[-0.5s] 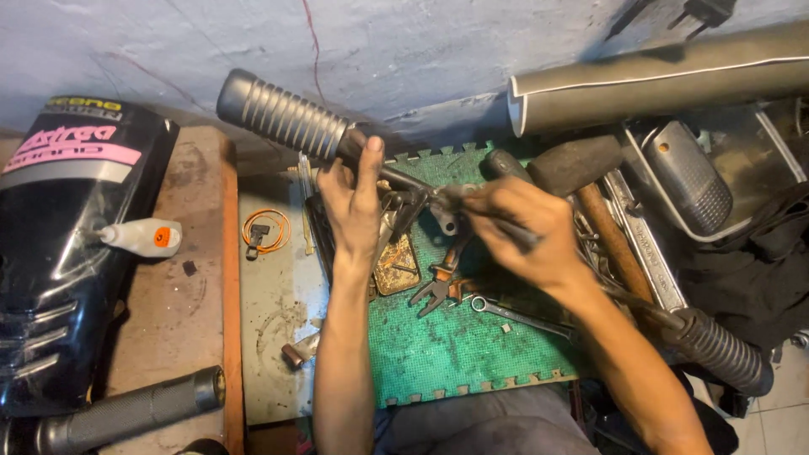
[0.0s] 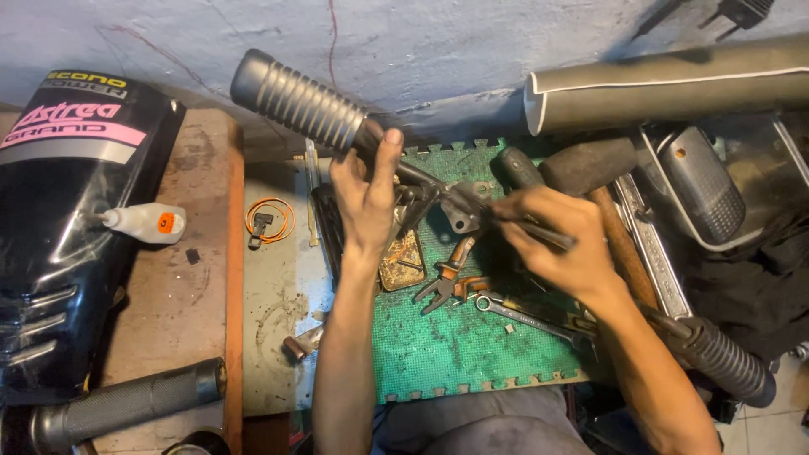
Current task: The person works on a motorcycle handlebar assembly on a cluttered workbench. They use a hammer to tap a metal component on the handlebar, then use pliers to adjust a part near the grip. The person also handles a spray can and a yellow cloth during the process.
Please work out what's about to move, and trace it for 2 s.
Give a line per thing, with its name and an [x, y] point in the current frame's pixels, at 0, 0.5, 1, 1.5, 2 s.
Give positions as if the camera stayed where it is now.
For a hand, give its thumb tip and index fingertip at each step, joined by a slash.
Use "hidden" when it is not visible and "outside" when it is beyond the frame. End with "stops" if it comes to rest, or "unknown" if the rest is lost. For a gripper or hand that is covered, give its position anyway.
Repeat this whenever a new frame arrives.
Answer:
small dark-handled brush: [526, 226] [539, 235] [537, 255] [545, 251] [534, 251]
right hand: [506, 226]/[503, 209] [519, 232]/[518, 214] [510, 246]/[516, 233] [506, 236]/[515, 225] [498, 240]/[504, 227]

